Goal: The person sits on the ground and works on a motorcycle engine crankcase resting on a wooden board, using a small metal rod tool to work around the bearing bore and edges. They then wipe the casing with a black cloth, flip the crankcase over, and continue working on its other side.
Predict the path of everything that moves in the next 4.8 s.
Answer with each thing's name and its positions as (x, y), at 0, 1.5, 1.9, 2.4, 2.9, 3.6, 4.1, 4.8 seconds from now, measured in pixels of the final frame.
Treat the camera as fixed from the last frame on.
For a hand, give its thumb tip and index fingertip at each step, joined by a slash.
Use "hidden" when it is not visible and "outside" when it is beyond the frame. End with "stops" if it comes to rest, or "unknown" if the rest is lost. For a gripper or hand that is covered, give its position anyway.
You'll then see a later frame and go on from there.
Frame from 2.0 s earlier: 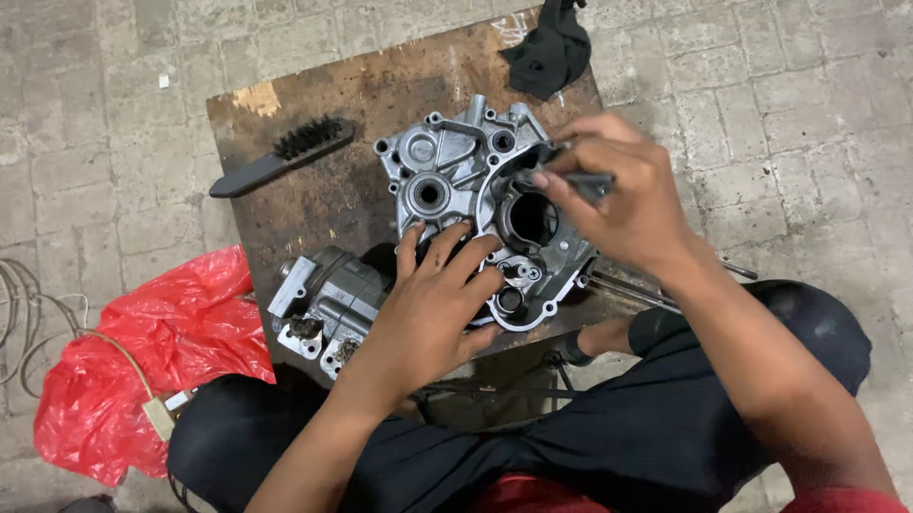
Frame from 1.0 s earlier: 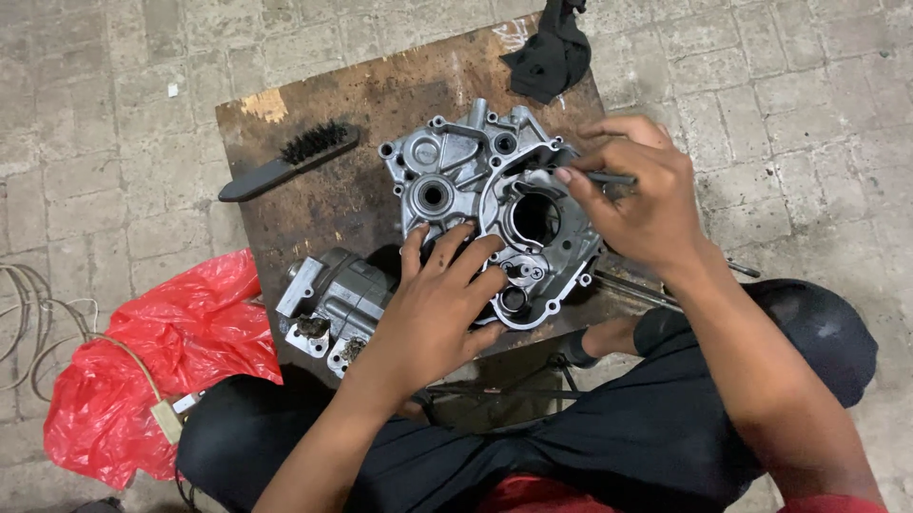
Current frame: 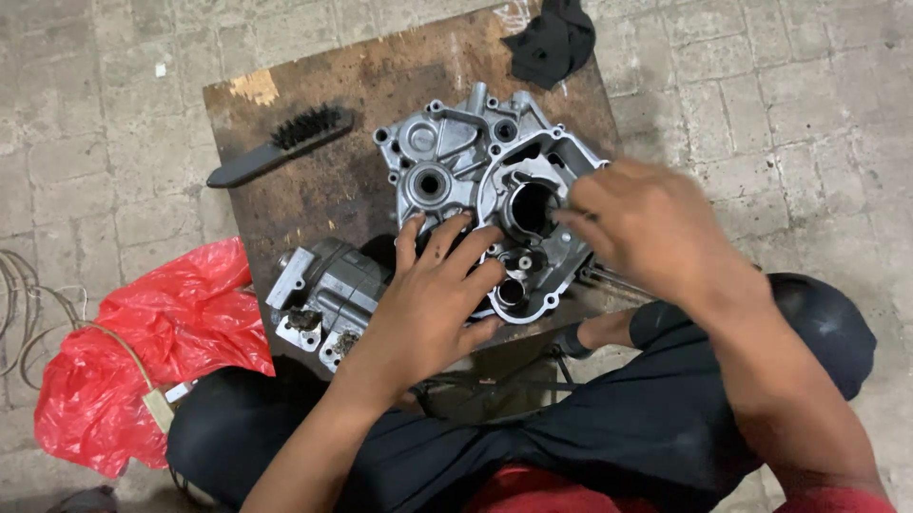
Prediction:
small metal rod tool: (582, 217) (571, 263) (595, 252) (571, 264) (574, 261) (610, 245) (576, 239) (557, 263)
left hand: (491, 323)/(491, 278) (488, 322)/(488, 278) (488, 323)/(488, 278) (489, 325)/(487, 282) (485, 325)/(486, 279) (481, 310)/(479, 279) (492, 314)/(475, 279) (501, 355)/(500, 216)
right hand: (566, 208)/(590, 214) (562, 277)/(538, 258) (582, 266)/(571, 257) (562, 276)/(554, 262) (563, 271)/(556, 267) (590, 234)/(584, 253) (555, 250)/(557, 243) (534, 273)/(537, 269)

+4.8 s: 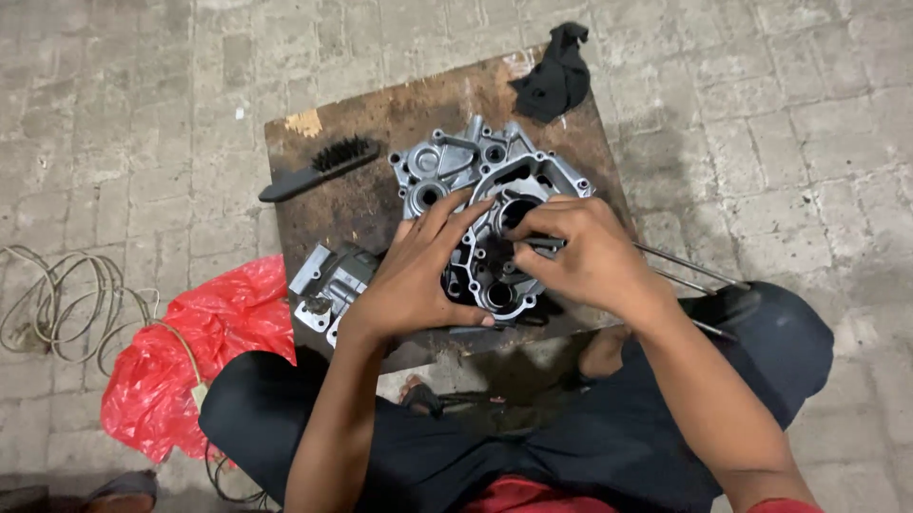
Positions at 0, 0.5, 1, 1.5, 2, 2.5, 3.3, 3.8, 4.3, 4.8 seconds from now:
small metal rod tool: (539, 244) (523, 305) (538, 286) (546, 290) (548, 285) (537, 278) (528, 292) (535, 283) (538, 281) (551, 275)
right hand: (517, 252)/(521, 248) (496, 302)/(514, 298) (515, 286)/(521, 291) (525, 298)/(527, 306) (517, 288)/(521, 296) (499, 276)/(522, 282) (489, 287)/(507, 285) (493, 285)/(522, 296) (495, 280)/(515, 284) (513, 267)/(554, 282)

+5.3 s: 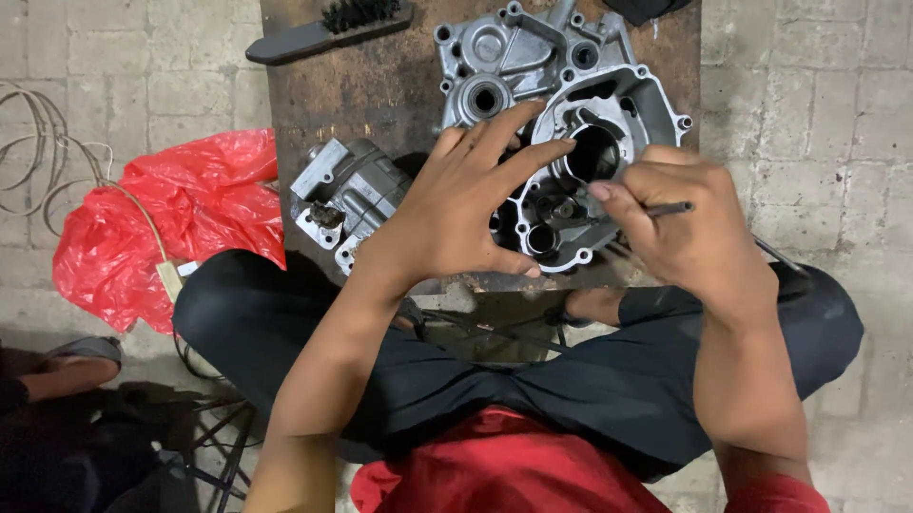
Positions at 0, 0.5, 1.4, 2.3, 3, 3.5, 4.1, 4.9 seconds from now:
small metal rod tool: (649, 211) (579, 244) (633, 203) (602, 238) (594, 249) (604, 233) (611, 231) (597, 240)
right hand: (600, 184)/(640, 217) (551, 235)/(549, 243) (587, 191)/(623, 211) (559, 227)/(593, 240) (556, 245)/(555, 248) (553, 226)/(586, 247) (552, 228)/(566, 236) (546, 230)/(587, 240)

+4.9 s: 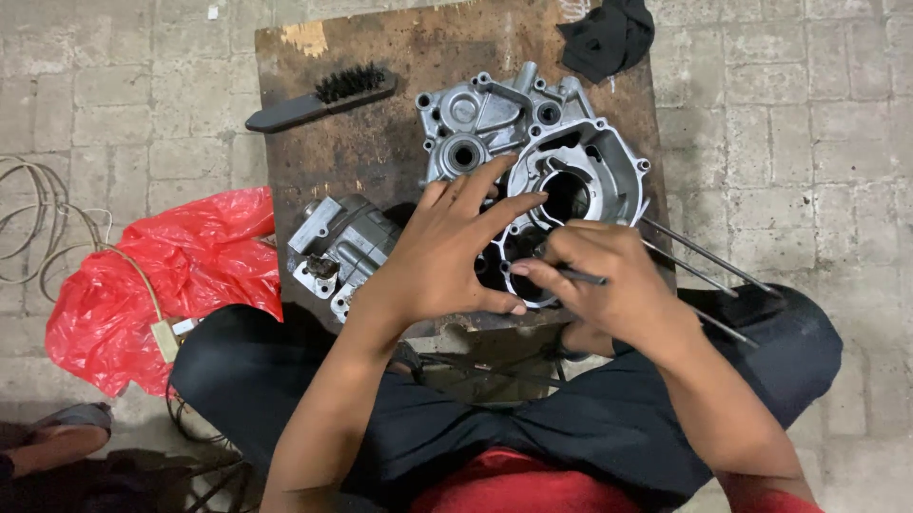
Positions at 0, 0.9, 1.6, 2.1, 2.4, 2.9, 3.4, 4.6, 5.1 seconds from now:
small metal rod tool: (571, 274) (608, 254) (609, 246) (577, 249) (559, 260) (556, 272) (571, 249) (553, 240) (540, 261)
left hand: (513, 319)/(540, 192) (508, 322)/(532, 217) (515, 317)/(498, 260) (517, 317)/(509, 249) (517, 319)/(507, 246) (517, 317)/(512, 242) (519, 314)/(505, 241) (518, 314)/(517, 235) (511, 275)/(510, 243)
right hand: (523, 266)/(561, 274) (548, 263)/(577, 268) (573, 261)/(579, 253) (544, 267)/(556, 263) (533, 268)/(541, 264) (530, 280)/(542, 274) (536, 253)/(554, 255) (539, 270)/(568, 269) (529, 284)/(526, 277)

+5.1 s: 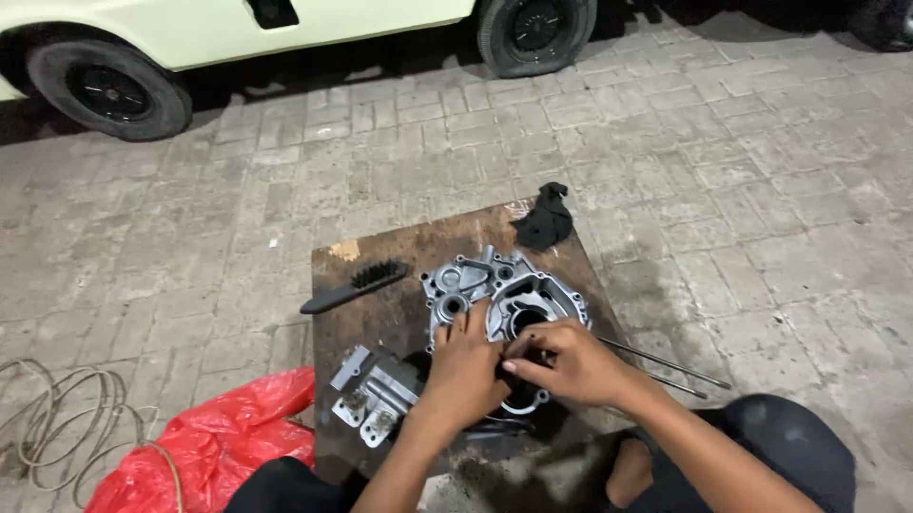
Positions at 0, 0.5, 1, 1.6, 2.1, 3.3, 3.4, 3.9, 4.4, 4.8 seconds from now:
small metal rod tool: (519, 349) (522, 385) (533, 369) (532, 371) (531, 356) (531, 348) (529, 359) (529, 358) (533, 356) (530, 350)
left hand: (505, 374)/(501, 349) (504, 387)/(500, 342) (515, 419)/(502, 352) (512, 412)/(500, 356) stops
right hand: (514, 368)/(511, 364) (512, 393)/(507, 383) (525, 375)/(514, 365) (515, 371)/(518, 382) (519, 361)/(520, 367) (518, 358)/(514, 361) (514, 367)/(511, 371) (518, 366)/(515, 368) (521, 369)/(522, 377) (518, 362)/(509, 357)

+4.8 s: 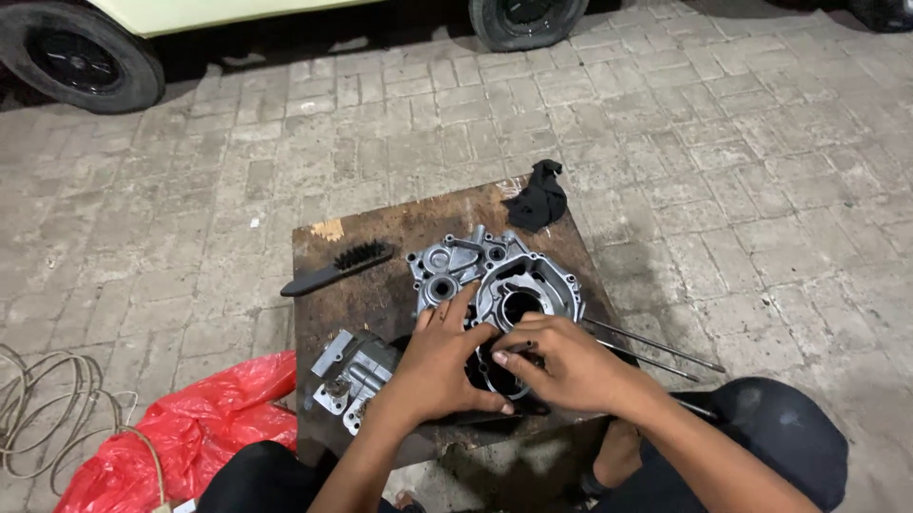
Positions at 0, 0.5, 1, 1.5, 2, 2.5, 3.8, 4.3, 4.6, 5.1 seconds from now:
left hand: (501, 412)/(492, 340) (502, 411)/(492, 340) (499, 409)/(488, 337) (493, 406)/(484, 338) (494, 399)/(489, 332) (499, 399)/(489, 332) stops
right hand: (506, 361)/(497, 355) (500, 361)/(496, 359) (497, 355)/(492, 355) (497, 347)/(496, 354) (497, 358)/(494, 359) (499, 346)/(494, 346) stops

